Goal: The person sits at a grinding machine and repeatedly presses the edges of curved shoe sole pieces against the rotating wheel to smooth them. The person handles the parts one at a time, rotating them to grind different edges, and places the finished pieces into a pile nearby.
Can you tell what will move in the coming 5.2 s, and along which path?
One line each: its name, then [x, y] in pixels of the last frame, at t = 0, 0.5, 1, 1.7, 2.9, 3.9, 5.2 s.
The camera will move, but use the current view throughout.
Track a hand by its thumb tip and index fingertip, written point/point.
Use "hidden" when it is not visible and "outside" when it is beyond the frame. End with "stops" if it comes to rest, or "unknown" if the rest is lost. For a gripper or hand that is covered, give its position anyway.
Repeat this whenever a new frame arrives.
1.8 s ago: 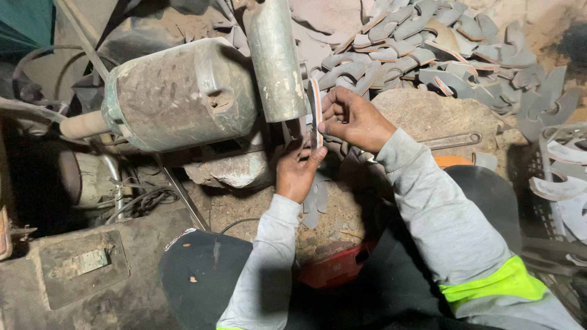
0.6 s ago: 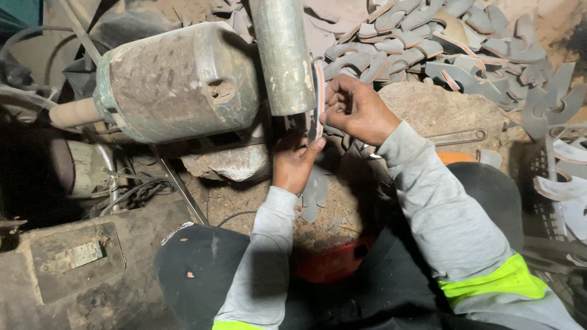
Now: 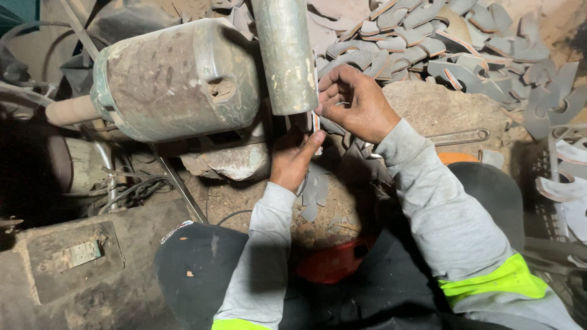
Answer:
curved grey sole piece with orange-striped edge: [316, 106] [315, 125] [322, 155] [316, 131] [322, 122] [330, 130] [323, 152]
left hand: [321, 133]/[320, 131] [322, 148]/[316, 132] [332, 190]/[314, 165] [326, 162]/[320, 138] [327, 164]/[316, 136] [320, 164]/[304, 138] [327, 182]/[307, 155]
right hand: [320, 109]/[322, 92] [317, 123]/[319, 107] [334, 173]/[324, 151] [318, 129]/[320, 107] [326, 132]/[326, 115] [341, 139]/[326, 109] [338, 166]/[321, 140]

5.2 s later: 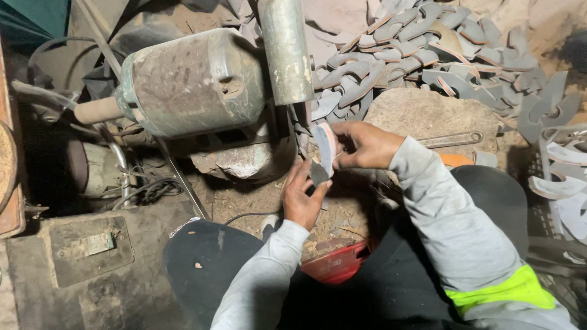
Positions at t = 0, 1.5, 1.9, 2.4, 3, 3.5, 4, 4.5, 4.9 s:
curved grey sole piece with orange-striped edge: [324, 153] [334, 143] [328, 128] [319, 127] [321, 120] [326, 126] [319, 125] [322, 152] [321, 121]
left hand: [327, 182]/[309, 157] [332, 170]/[333, 146] [335, 161]/[318, 134] [324, 150]/[322, 130] [327, 152]/[326, 136] [330, 157]/[322, 137] [326, 151]/[326, 136] [331, 182]/[321, 163] [329, 156]/[321, 130]
right hand: [337, 165]/[321, 141] [346, 129]/[349, 113] [344, 135]/[337, 106] [320, 119]/[322, 104] [323, 120]/[324, 102] [329, 130]/[332, 113] [322, 118]/[325, 102] [324, 156]/[322, 145] [326, 122]/[326, 105]

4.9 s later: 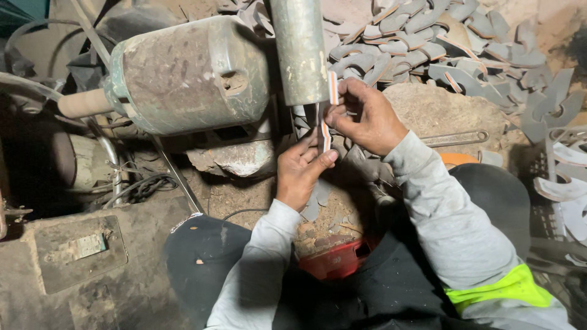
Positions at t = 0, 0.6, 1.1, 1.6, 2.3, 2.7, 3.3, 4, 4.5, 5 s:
curved grey sole piece with orange-striped edge: [326, 117] [324, 150] [324, 136] [327, 121] [316, 149] [325, 140] [243, 189] hidden hidden hidden
curved grey sole piece with grey-white edge: hidden hidden hidden hidden hidden hidden hidden [329, 158] [327, 186] [355, 159]
left hand: [333, 155]/[324, 126] [337, 182]/[324, 160] [333, 165]/[332, 149] [337, 161]/[325, 132] [328, 180]/[301, 159] [337, 168]/[335, 144] [256, 214]/[223, 182] [190, 302]/[175, 285] [226, 227]/[212, 211] [359, 202]/[367, 166]
right hand: [331, 119]/[331, 101] [328, 153]/[325, 142] [328, 132]/[330, 119] [331, 122]/[335, 104] [329, 154]/[319, 136] [325, 126]/[333, 115] [342, 166]/[336, 156] [312, 166]/[310, 156] [322, 181]/[315, 165] [357, 135]/[344, 132]

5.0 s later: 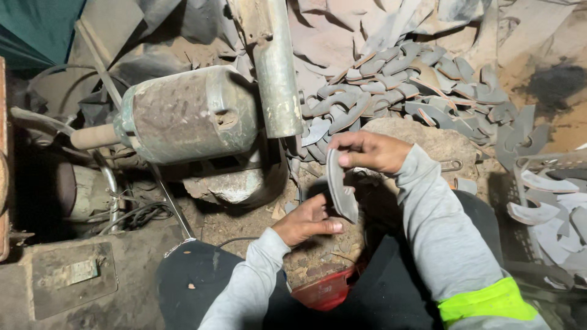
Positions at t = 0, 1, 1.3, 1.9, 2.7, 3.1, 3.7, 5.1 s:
curved grey sole piece with grey-white edge: [338, 185] [332, 160] [329, 157] [324, 166] [319, 159] [317, 164] [346, 130] [329, 142]
left hand: [343, 226]/[350, 192] [356, 183]/[364, 186] [356, 181]/[361, 186] [322, 193]/[319, 177] [331, 191]/[317, 164] [334, 190]/[336, 182] [374, 149]/[375, 133] [344, 227]/[338, 207]
right hand: [338, 163]/[327, 161] [312, 132]/[314, 130] [313, 127]/[314, 122] [335, 150]/[325, 145] [322, 148]/[321, 144] [316, 143]/[326, 153] [319, 133]/[326, 131] [331, 142]/[342, 140]

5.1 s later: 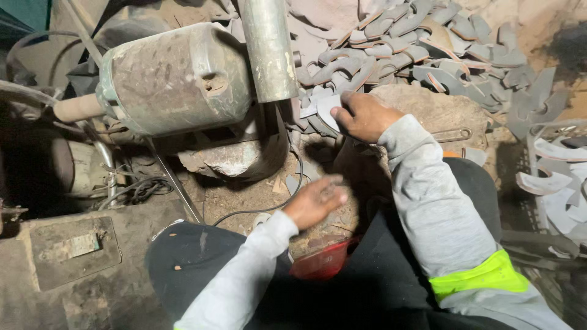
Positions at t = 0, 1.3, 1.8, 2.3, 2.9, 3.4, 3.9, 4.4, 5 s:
curved grey sole piece with grey-white edge: [330, 112] [312, 105] [312, 104] [330, 131] [320, 120] [312, 106] [325, 126] [325, 128] [330, 125]
left hand: [345, 200]/[340, 180] [325, 131]/[335, 135] [324, 130]/[331, 133] [380, 149]/[383, 154] [327, 151]/[325, 130] [325, 141]/[312, 126] [323, 155]/[299, 140] [315, 154]/[299, 145] [328, 155]/[306, 129]
right hand: [332, 111]/[344, 109] [308, 84]/[319, 89] [307, 81]/[316, 87] [326, 124]/[338, 125] [328, 104]/[331, 88] [319, 107]/[316, 87] [335, 116]/[326, 101] [337, 121]/[328, 110] [338, 113]/[337, 96]

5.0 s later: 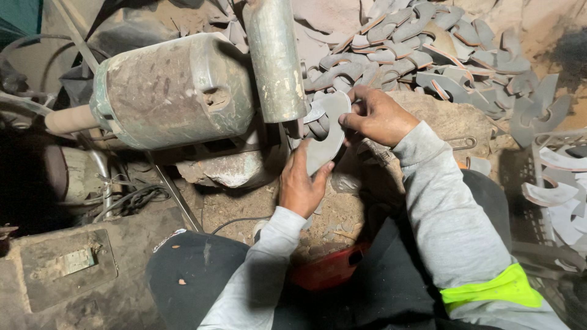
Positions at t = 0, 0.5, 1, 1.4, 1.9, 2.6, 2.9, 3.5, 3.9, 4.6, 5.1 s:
curved grey sole piece with grey-white edge: [333, 134] [337, 149] [327, 133] [325, 132] [326, 136] [324, 131] [327, 135] [332, 127] [330, 126] [336, 132] [321, 117]
left hand: [331, 165]/[308, 138] [328, 172]/[335, 176] [330, 166]/[341, 171] [324, 164]/[338, 169] [328, 174]/[339, 177] [324, 170]/[336, 175] [332, 172]/[341, 172] [378, 158]/[373, 172] [378, 156]/[373, 171] [358, 161]/[366, 165] [326, 153]/[334, 158]
right hand: [342, 123]/[340, 105] [351, 153]/[344, 140] [321, 118]/[313, 107] [318, 114]/[313, 105] [317, 122]/[320, 115] [315, 114]/[314, 111] [317, 115]/[318, 111] [323, 124]/[323, 115] [320, 121]/[321, 111] [320, 109]/[320, 103] [312, 95]/[316, 96]

